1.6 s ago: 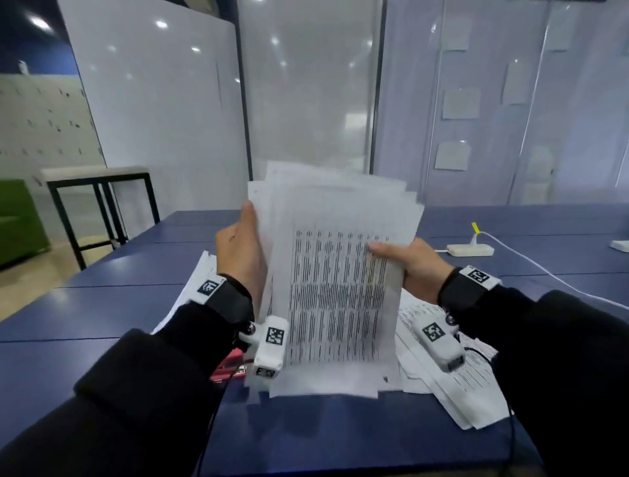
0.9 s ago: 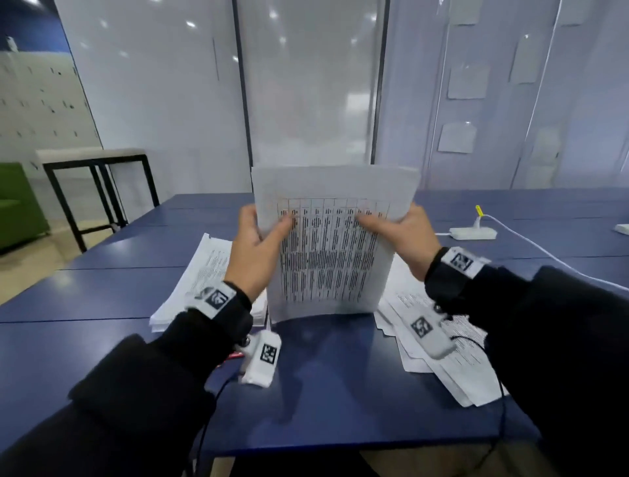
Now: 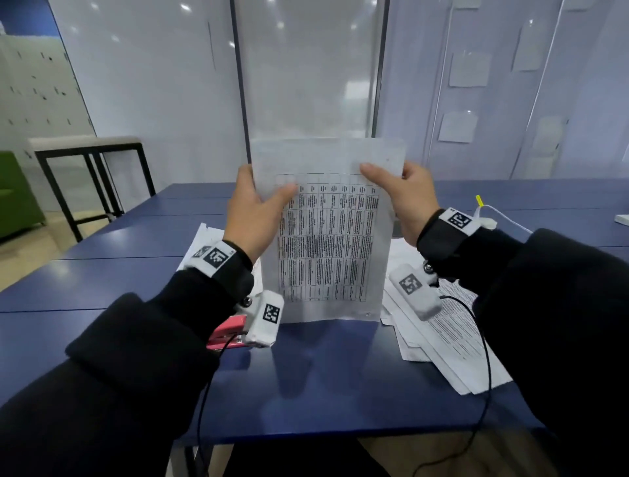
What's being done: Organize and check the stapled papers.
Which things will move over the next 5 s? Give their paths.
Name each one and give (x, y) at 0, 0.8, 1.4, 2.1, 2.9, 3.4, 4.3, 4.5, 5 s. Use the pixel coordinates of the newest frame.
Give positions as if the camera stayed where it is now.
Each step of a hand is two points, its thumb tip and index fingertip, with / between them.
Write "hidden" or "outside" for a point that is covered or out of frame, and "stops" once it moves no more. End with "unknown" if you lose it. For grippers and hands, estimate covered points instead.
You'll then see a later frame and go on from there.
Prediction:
set of printed sheets: (326, 234) (329, 228) (331, 235) (335, 238) (271, 233) (45, 346) (307, 335) (311, 329) (317, 319)
red stapler: (228, 332) (228, 332) (228, 332) (228, 332) (201, 339) (192, 342) (404, 256) (402, 258) (413, 254)
left hand: (294, 184)/(273, 173) (296, 169)/(283, 162) (298, 193)/(295, 190) (305, 204)/(303, 202) (236, 208)/(239, 202) (2, 303)/(10, 302) (302, 297)/(299, 301) (307, 293)/(306, 296) (316, 280)/(311, 284)
right hand: (361, 171)/(366, 167) (358, 160)/(363, 157) (355, 193)/(360, 189) (362, 205)/(366, 200) (319, 203)/(316, 213) (191, 354)/(212, 330) (402, 238)/(392, 256) (403, 240)/(390, 259) (409, 235)/(395, 251)

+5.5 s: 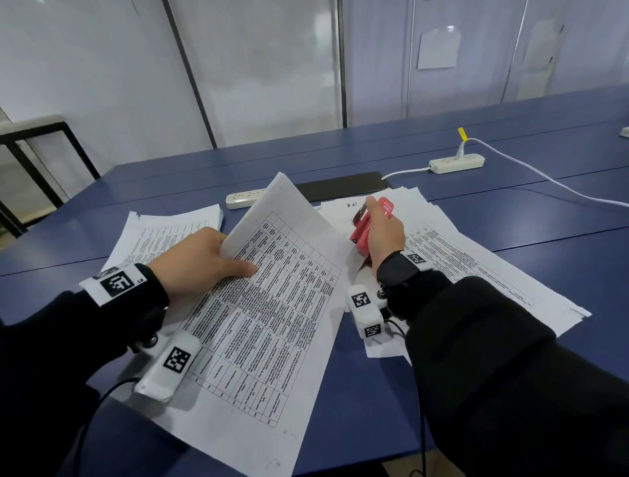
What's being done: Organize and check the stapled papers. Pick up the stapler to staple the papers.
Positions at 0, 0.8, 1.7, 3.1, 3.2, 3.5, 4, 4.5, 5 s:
set of printed sheets: (261, 323) (259, 322) (301, 255) (155, 264) stops
red stapler: (369, 226) (364, 226) (351, 238) (341, 247) (341, 247) (342, 248) (340, 247) (339, 248) (315, 258)
left hand: (257, 265)/(253, 270) (255, 268)/(251, 271) (246, 281)/(238, 256) (90, 301)/(93, 279) (90, 301)/(94, 279) (88, 299)/(98, 283) (79, 299)/(81, 304) (99, 278)/(83, 274) (330, 273)/(320, 253)
right hand: (369, 195)/(358, 217) (355, 198)/(352, 225) (349, 214)/(349, 219) (336, 223)/(326, 239) (336, 223)/(326, 238) (335, 223)/(326, 236) (334, 223)/(327, 236) (336, 225)/(329, 239) (317, 226)/(303, 250)

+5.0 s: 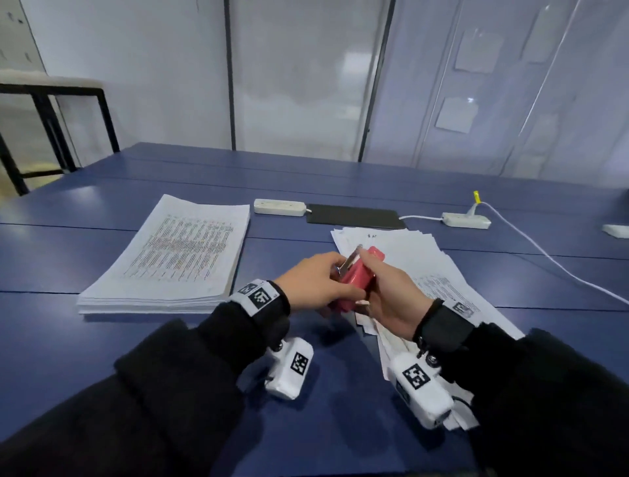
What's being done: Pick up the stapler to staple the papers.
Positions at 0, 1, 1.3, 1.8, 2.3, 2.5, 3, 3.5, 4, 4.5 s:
red stapler: (356, 278) (286, 263) (292, 249) (320, 305) (342, 302) (351, 306) (348, 304) (349, 311) (348, 314) (339, 317)
set of printed sheets: (447, 300) (437, 344) (404, 346) (393, 364) stops
left hand: (365, 295)/(354, 275) (290, 239)/(298, 253) (295, 248)/(301, 243) (321, 315)/(330, 290) (333, 309)/(331, 299) (345, 315)/(339, 304) (339, 315)/(332, 303) (334, 319)/(333, 309) (335, 321)/(331, 310) (324, 324)/(323, 312)
right hand: (359, 250)/(338, 268) (394, 303)/(399, 286) (365, 309)/(361, 293) (359, 339)/(341, 295) (374, 323)/(363, 282) (373, 331)/(360, 292) (380, 341)/(358, 293) stops

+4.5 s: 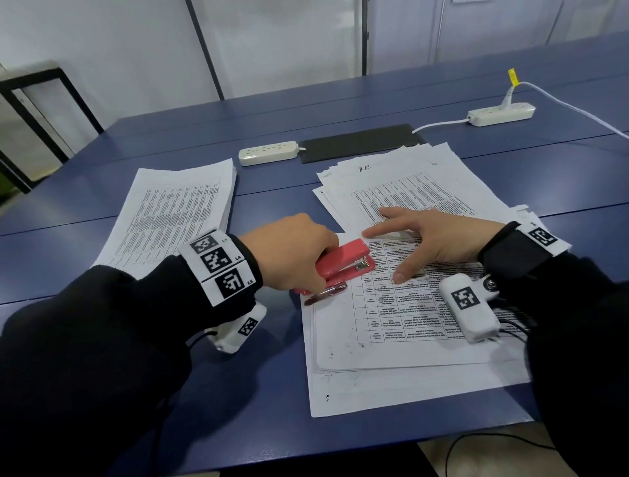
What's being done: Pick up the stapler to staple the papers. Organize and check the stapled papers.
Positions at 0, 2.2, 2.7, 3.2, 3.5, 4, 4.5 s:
red stapler: (340, 268) hidden hidden hidden (231, 275) (131, 327) (124, 355)
set of printed sheets: (413, 311) (413, 311) (413, 311) (413, 311) (413, 311) (428, 305) (401, 307)

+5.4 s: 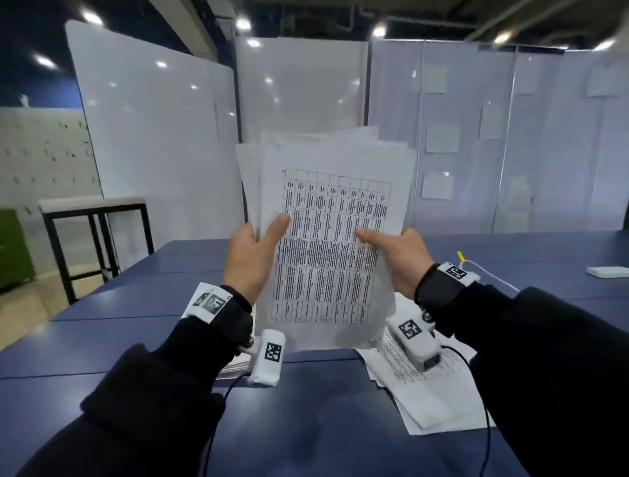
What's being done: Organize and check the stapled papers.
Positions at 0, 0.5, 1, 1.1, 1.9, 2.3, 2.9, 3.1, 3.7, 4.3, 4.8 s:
red stapler: (210, 409) (210, 409) (210, 409) (210, 409) (210, 409) (210, 409) (210, 409) hidden hidden hidden (155, 423)
set of printed sheets: (326, 246) (319, 307) (309, 293) (311, 280) (311, 302) (310, 299) (313, 295) (312, 307) (315, 298) (232, 311) (2, 392)
left hand: (290, 212)/(285, 227) (294, 284)/(285, 270) (272, 264)/(266, 254) (272, 247)/(269, 238) (280, 259)/(277, 249) (277, 258)/(272, 247) (278, 248)/(275, 238) (280, 267)/(279, 257) (282, 275)/(279, 265) (194, 278)/(195, 267) outside
right hand: (354, 232)/(360, 228) (340, 281)/(346, 276) (333, 268)/(336, 263) (334, 252)/(336, 250) (339, 266)/(339, 264) (341, 258)/(341, 255) (336, 246)/(340, 250) (337, 268)/(339, 266) (341, 274)/(342, 274) (283, 262)/(272, 280) (149, 438)/(176, 407)

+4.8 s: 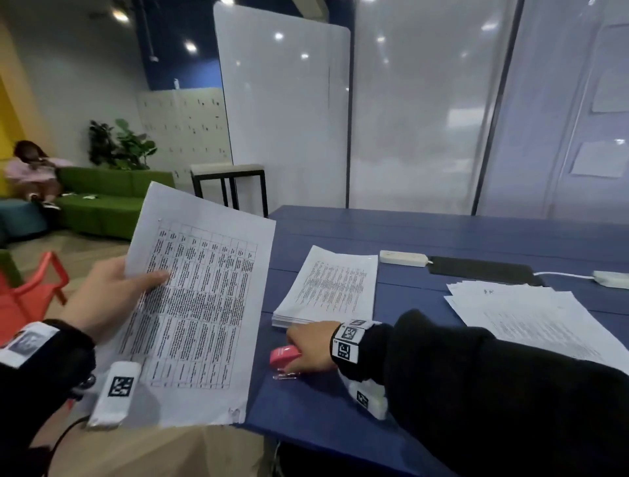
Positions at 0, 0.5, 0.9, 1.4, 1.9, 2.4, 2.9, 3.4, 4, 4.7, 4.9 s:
red stapler: (287, 359) (451, 269) (517, 266) (514, 269) (514, 270) (485, 314) (465, 345) stops
set of printed sheets: (192, 307) (310, 332) (383, 339) (388, 337) (387, 346) (350, 343) (369, 346) (359, 283) (330, 285) stops
left hand: (166, 272)/(173, 266) (307, 281)/(301, 280) (384, 284)/(380, 284) (386, 279)/(384, 279) (386, 283)/(387, 282) (342, 292)/(345, 289) (346, 307)/(348, 299) (316, 314)/(316, 300) (285, 300)/(290, 299) (296, 292)/(289, 297) (296, 293)/(288, 297)
right hand: (282, 370)/(300, 350) (438, 249)/(438, 257) (518, 233)/(502, 255) (520, 236)/(497, 258) (504, 243)/(496, 268) (460, 284)/(459, 303) (438, 312)/(446, 299) (389, 292)/(384, 290) (359, 307)/(361, 302) (365, 311)/(364, 313) (365, 316)/(364, 317)

